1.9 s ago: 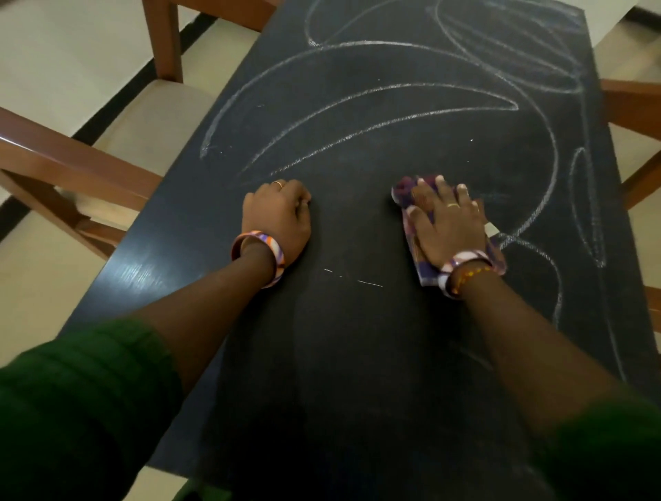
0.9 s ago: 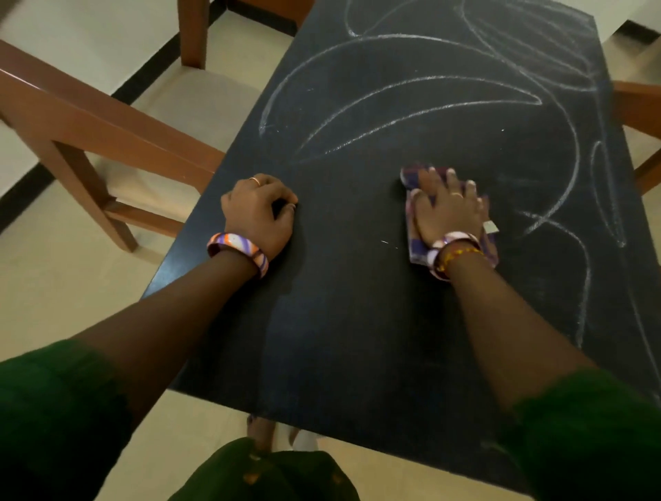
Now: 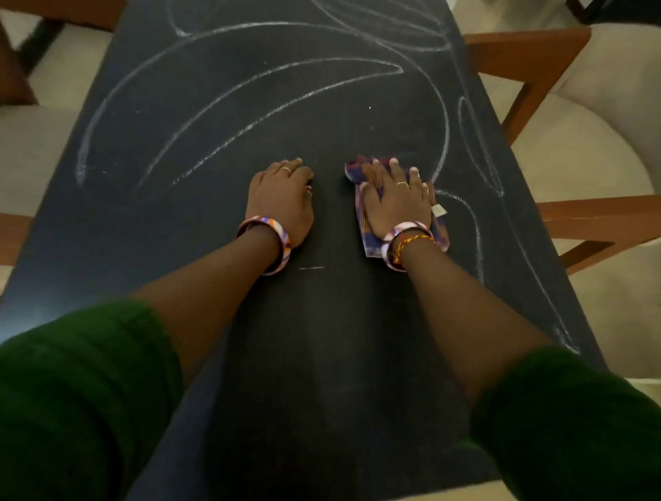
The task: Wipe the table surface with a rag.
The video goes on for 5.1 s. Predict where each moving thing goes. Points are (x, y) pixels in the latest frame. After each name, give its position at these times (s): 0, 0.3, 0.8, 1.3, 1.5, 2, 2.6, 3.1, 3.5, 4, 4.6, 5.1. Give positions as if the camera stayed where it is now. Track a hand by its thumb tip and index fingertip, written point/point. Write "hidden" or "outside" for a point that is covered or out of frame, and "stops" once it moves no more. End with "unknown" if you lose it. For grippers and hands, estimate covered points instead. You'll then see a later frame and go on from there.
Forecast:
purple checked rag: (396, 208) (395, 301) (462, 205) (458, 190) (375, 194) (404, 186) (365, 182) (380, 148) (458, 192) (410, 255) (407, 323) (374, 401)
left hand: (303, 185)/(307, 168) (303, 182)/(307, 165) (301, 183)/(306, 166) (300, 183)/(306, 167) (301, 182)/(307, 165) (301, 182)/(306, 166) (300, 182)/(305, 167) (300, 183)/(303, 168) (301, 181)/(304, 167) (305, 192)/(310, 173) (320, 224)/(319, 198) (293, 249)/(307, 221)
right hand: (367, 185)/(379, 159) (357, 265)/(363, 225) (454, 178)/(465, 162) (440, 167)/(443, 152) (345, 175)/(346, 148) (377, 165)/(386, 143) (335, 163)/(336, 138) (349, 130)/(353, 112) (433, 169)/(440, 152) (380, 227)/(389, 199) (376, 287)/(389, 251) (333, 366)/(352, 320)

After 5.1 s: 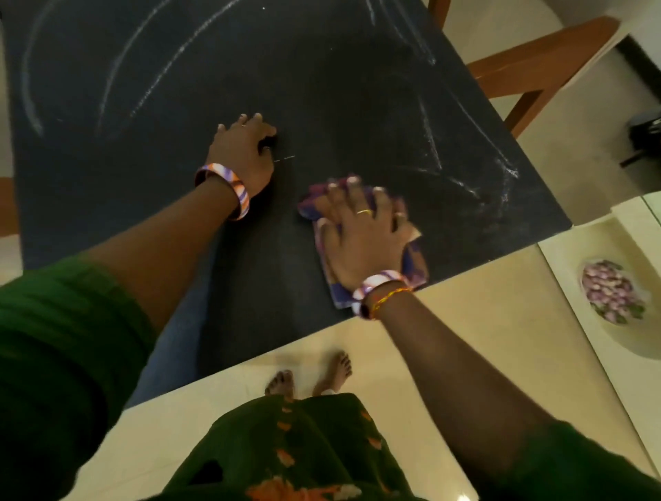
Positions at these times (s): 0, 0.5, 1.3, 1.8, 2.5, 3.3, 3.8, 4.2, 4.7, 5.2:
purple checked rag: (364, 244) (369, 265) (529, 252) (476, 266) (520, 203) (482, 223) (444, 223) (472, 203) (473, 184) (501, 157)
left hand: (260, 149)/(265, 123) (230, 214)/(224, 185) (348, 223)/(327, 197) (347, 221)/(327, 199) (362, 184)/(342, 158) (344, 167)/(321, 143) (342, 167)/(323, 145) (340, 165)/(321, 143) (342, 165)/(324, 143) (344, 167)/(327, 142)
right hand: (324, 225)/(328, 189) (332, 249)/(332, 209) (509, 231)/(497, 207) (468, 241)/(459, 210) (502, 177)/(502, 154) (448, 211)/(430, 183) (425, 206)/(406, 176) (432, 198)/(415, 166) (439, 175)/(426, 146) (466, 150)/(457, 122)

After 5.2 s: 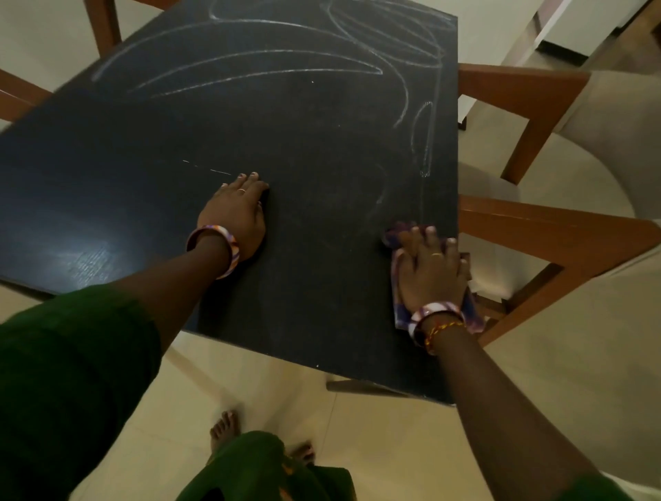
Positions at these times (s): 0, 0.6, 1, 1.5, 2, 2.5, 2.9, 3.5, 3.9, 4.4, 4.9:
purple checked rag: (429, 281) (419, 297) (434, 224) (417, 195) (369, 205) (436, 214) (436, 203) (440, 175) (445, 123) (448, 115) (432, 114)
left hand: (258, 199)/(264, 176) (257, 200)/(263, 178) (255, 200)/(262, 175) (261, 205)/(256, 176) (300, 242)/(271, 224) (373, 213)/(354, 196) (368, 214)/(351, 195) (361, 167)/(345, 161) (331, 135)/(316, 138) stops
right hand: (390, 252)/(402, 225) (380, 267)/(392, 236) (409, 203)/(413, 181) (394, 177)/(391, 157) (352, 196)/(339, 173) (409, 206)/(392, 183) (414, 193)/(400, 170) (416, 165)/(398, 145) (428, 107)/(419, 93) (424, 106)/(417, 92) (411, 100)/(403, 87)

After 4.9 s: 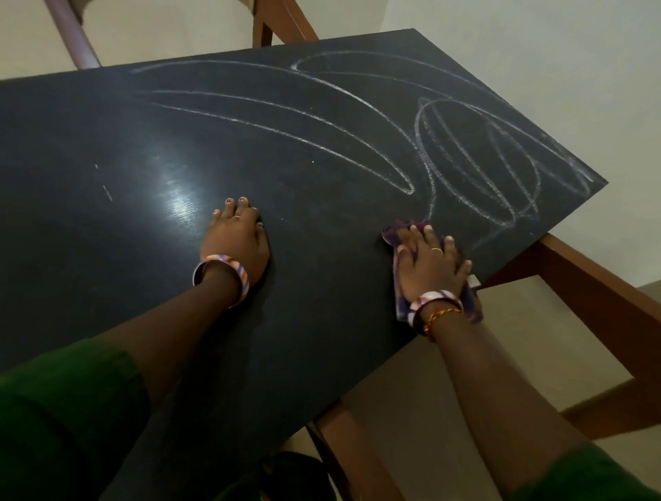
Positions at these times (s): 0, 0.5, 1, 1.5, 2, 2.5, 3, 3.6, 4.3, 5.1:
purple checked rag: (431, 275) (452, 263) (438, 258) (317, 230) (433, 292) (466, 274) (487, 402) outside outside outside
left hand: (256, 223)/(255, 216) (258, 220)/(254, 213) (248, 219)/(232, 194) (248, 221)/(229, 191) (253, 221)/(231, 192) (257, 227)/(251, 211) (453, 422)/(440, 401) outside/(496, 486) (620, 485)/(589, 449) outside
right hand: (407, 243)/(416, 222) (424, 233)/(436, 215) (411, 231)/(421, 210) (287, 214)/(290, 188) (442, 272)/(462, 259) (474, 255)/(479, 241) (495, 404)/(455, 378) outside outside outside

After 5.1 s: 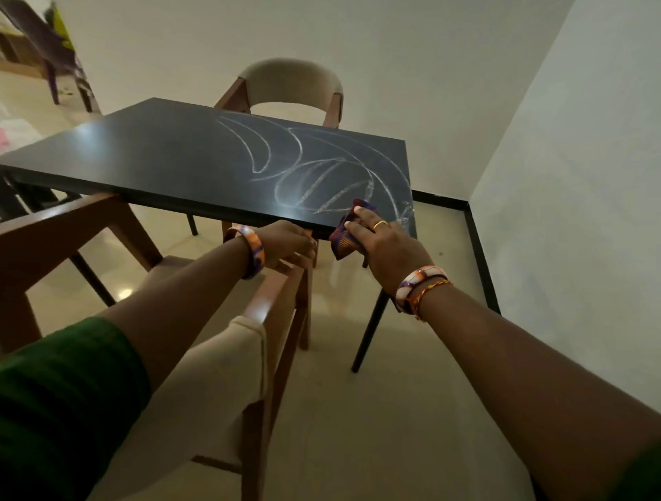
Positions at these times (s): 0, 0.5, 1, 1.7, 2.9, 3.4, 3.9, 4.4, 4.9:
purple checked rag: (356, 232) (420, 236) (403, 229) (413, 207) (409, 224) (409, 216) (415, 221) (423, 228) (432, 229)
left hand: (316, 244)/(321, 247) (346, 230)/(348, 248) (347, 229)/(346, 245) (341, 223)/(340, 244) (339, 224)/(333, 246) (335, 222)/(332, 244) (336, 224)/(341, 240) stops
right hand: (371, 248)/(349, 212) (410, 226)/(402, 217) (392, 225)/(380, 210) (401, 197)/(391, 188) (393, 220)/(376, 212) (393, 218)/(375, 211) (398, 218)/(378, 213) (410, 227)/(383, 224) (421, 233)/(394, 228)

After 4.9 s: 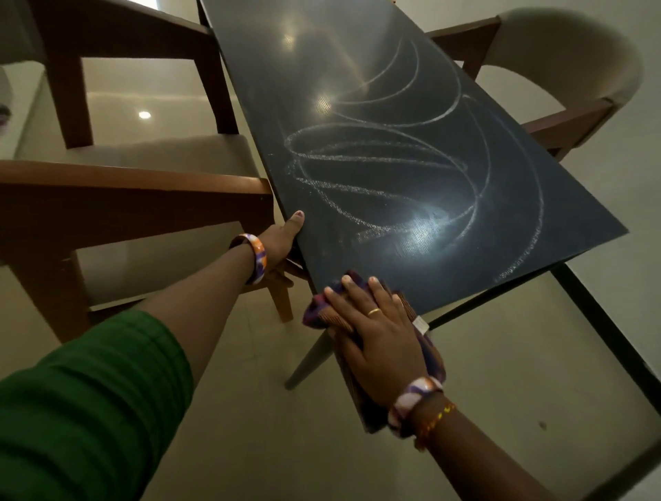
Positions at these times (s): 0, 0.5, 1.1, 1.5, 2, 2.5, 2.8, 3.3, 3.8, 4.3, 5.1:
purple checked rag: (372, 349) (380, 351) (380, 312) (374, 304) (397, 295) (395, 306) (401, 268) (426, 280) (430, 301) (436, 297) (458, 290)
left hand: (303, 211)/(305, 242) (300, 208)/(299, 244) (295, 240)/(285, 225) (285, 194)/(297, 229) (287, 201)/(298, 219) (283, 193)/(303, 231) (282, 192)/(300, 230) (282, 194)/(296, 229) (279, 194)/(289, 229) (281, 198)/(299, 226) (281, 193)/(306, 224)
right hand: (333, 329)/(326, 280) (336, 323)/(332, 279) (355, 270)/(346, 237) (348, 276)/(337, 242) (365, 272)/(354, 236) (375, 268)/(366, 236) (371, 237)/(376, 209) (384, 251)/(397, 223) (413, 264)/(424, 244) (423, 275)/(431, 258) (465, 253)/(488, 240)

